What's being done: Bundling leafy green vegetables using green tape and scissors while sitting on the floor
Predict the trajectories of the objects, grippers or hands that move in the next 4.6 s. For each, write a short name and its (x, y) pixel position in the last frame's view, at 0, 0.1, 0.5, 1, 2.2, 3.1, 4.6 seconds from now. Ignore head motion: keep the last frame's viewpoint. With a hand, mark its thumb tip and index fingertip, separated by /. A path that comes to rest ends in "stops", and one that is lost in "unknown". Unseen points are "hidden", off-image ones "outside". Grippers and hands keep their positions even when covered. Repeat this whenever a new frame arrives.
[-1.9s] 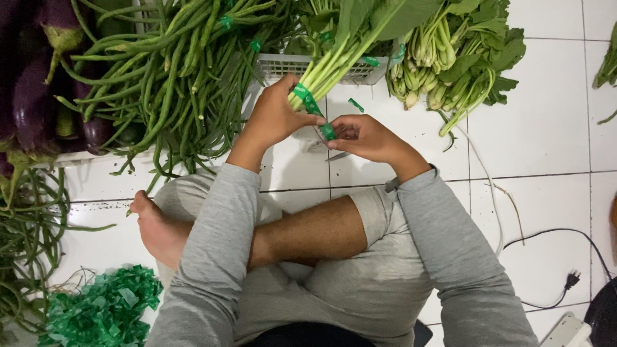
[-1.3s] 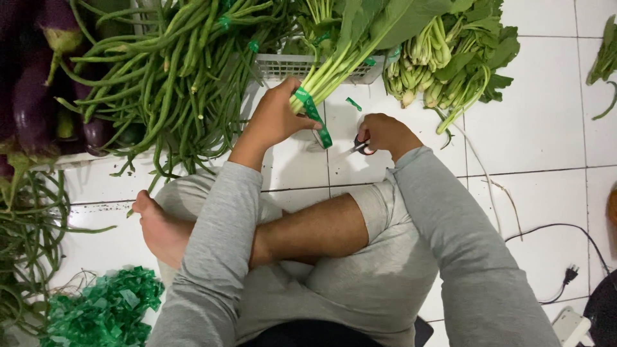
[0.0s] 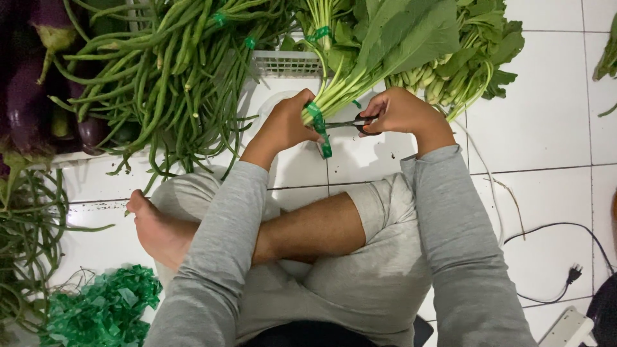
taped bunch of large-leaf greens: (371, 63) (370, 63) (372, 63) (372, 63) (372, 63) (382, 48) outside
black and red scissors: (357, 122) (356, 122) (355, 120) (354, 119) (356, 155) stops
left hand: (319, 142)/(314, 108) (319, 142)/(314, 108) (319, 142)/(315, 108) (320, 143)/(315, 108) (320, 143)/(313, 108) (333, 125)/(325, 108) (319, 103)/(309, 85)
right hand: (363, 133)/(363, 119) (363, 132)/(362, 119) (361, 130)/(359, 117) (359, 129)/(358, 117) (349, 151)/(362, 148) (323, 136)/(328, 125) (335, 31)/(341, 29)

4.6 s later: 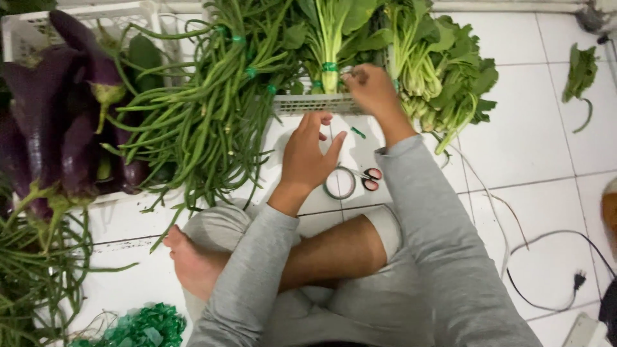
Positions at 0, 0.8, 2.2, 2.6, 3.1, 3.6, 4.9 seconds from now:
small bunch of leafy green stalks: hidden (424, 55) (425, 38) (449, 26) (509, 32) (471, 36) (303, 98)
left hand: (342, 135)/(331, 121) (350, 159)/(344, 152) (352, 160)/(347, 152) (353, 158)/(348, 150) (352, 141)/(345, 135) (347, 128)/(345, 122) (331, 127)/(329, 129)
right hand: (345, 76)/(348, 73) (404, 73)/(417, 75) (439, 45)/(425, 46) (458, 17)/(446, 15) (499, 44)/(504, 28) (454, 55)/(462, 32) (421, 78)/(410, 71)

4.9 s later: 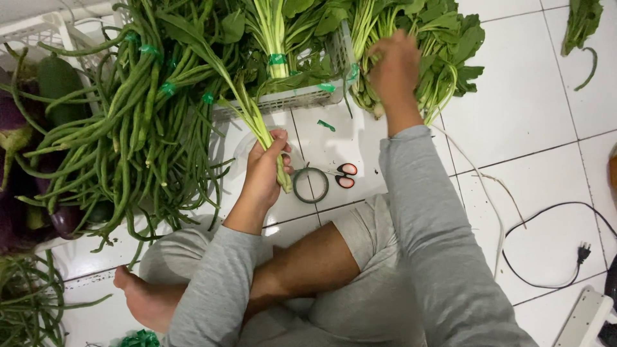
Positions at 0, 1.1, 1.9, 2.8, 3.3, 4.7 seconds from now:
small bunch of leafy green stalks: (246, 106) (248, 105) (247, 105) (260, 103) stops
left hand: (284, 135)/(282, 136) (282, 135)/(281, 137) (281, 133)/(282, 137) (255, 123)/(282, 117) (293, 131)/(287, 130) (290, 136)/(286, 144)
right hand: (387, 58)/(373, 52) (397, 69)/(409, 50) (373, 73)/(380, 73) (278, 153)/(278, 138) (299, 144)/(291, 124) (367, 81)/(376, 74)

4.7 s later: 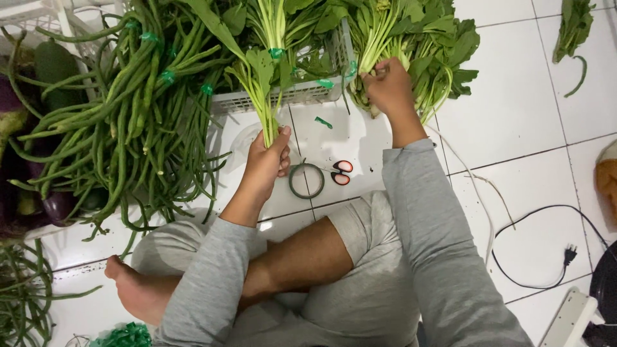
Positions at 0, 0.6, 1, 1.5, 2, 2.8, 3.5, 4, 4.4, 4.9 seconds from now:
left hand: (288, 128)/(284, 136) (291, 129)/(286, 134) (291, 128)/(286, 133) (291, 128)/(287, 133) (291, 129)/(286, 134) (292, 129)/(289, 135) (294, 129)/(291, 130) (278, 113)/(284, 121) (288, 127)/(282, 128) (285, 134)/(276, 131)
right hand: (364, 78)/(374, 71) (399, 69)/(402, 68) (422, 54)/(416, 51) (403, 65)/(408, 58) (363, 54)/(372, 63) (417, 38)/(409, 32) (419, 35)/(410, 30) (276, 151)/(280, 137) (289, 164)/(286, 147) (312, 169)/(321, 163)

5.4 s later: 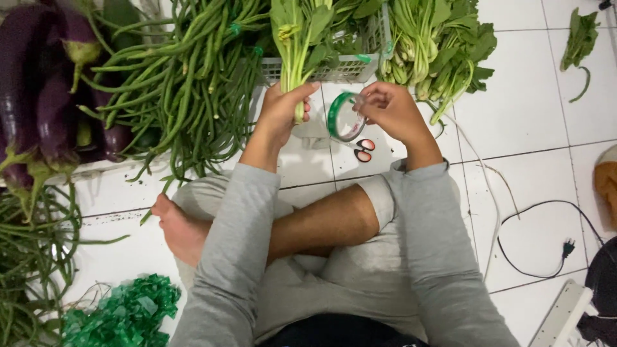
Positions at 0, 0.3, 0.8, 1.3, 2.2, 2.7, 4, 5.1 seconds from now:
roll of green tape: (346, 117) (342, 105) (341, 95) (333, 117) (325, 119) (339, 118) (345, 115) (335, 125)
small bunch of leafy green stalks: (293, 50) (298, 48) (301, 47) (306, 50) (318, 53) (329, 58) stops
left hand: (318, 84)/(309, 87) (323, 83)/(312, 83) (325, 90)/(311, 84) (314, 97)/(304, 88) (314, 104)/(307, 91) (321, 108)/(314, 91) (322, 98)/(315, 86) (316, 99)/(310, 84)
right hand: (355, 107)/(358, 98) (354, 96)/(353, 81) (344, 99)/(346, 85) (327, 115)/(324, 99) (323, 115)/(318, 112) (331, 103)/(327, 110) (337, 104)/(333, 108) (325, 106)/(319, 103)

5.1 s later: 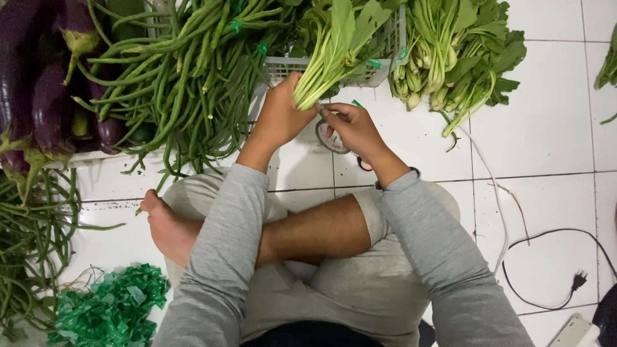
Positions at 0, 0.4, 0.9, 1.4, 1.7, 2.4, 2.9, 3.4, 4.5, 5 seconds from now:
roll of green tape: (334, 133) (330, 136) (336, 128) (335, 120) (334, 119) (332, 120) (333, 124) (333, 123) stops
small bunch of leafy green stalks: (328, 60) (329, 61) (326, 54) (337, 61) (338, 61) (339, 60) (340, 60) (342, 65) (331, 58) (346, 69)
left hand: (315, 106)/(309, 89) (312, 107)/(310, 88) (315, 102)/(309, 85) (314, 111)/(306, 99) (313, 106)/(307, 97) (312, 107)/(306, 95) (313, 106)/(306, 96) (321, 113)/(316, 95) (325, 96)/(312, 95) (328, 110)/(323, 100)
right hand: (325, 113)/(320, 109) (316, 120)/(314, 114) (328, 111)/(323, 113) (324, 104)/(319, 110) (324, 105)/(318, 112) (320, 104)/(314, 110) (322, 106)/(317, 111) (325, 108)/(331, 130) (337, 115)/(327, 118) (328, 120)/(321, 119)

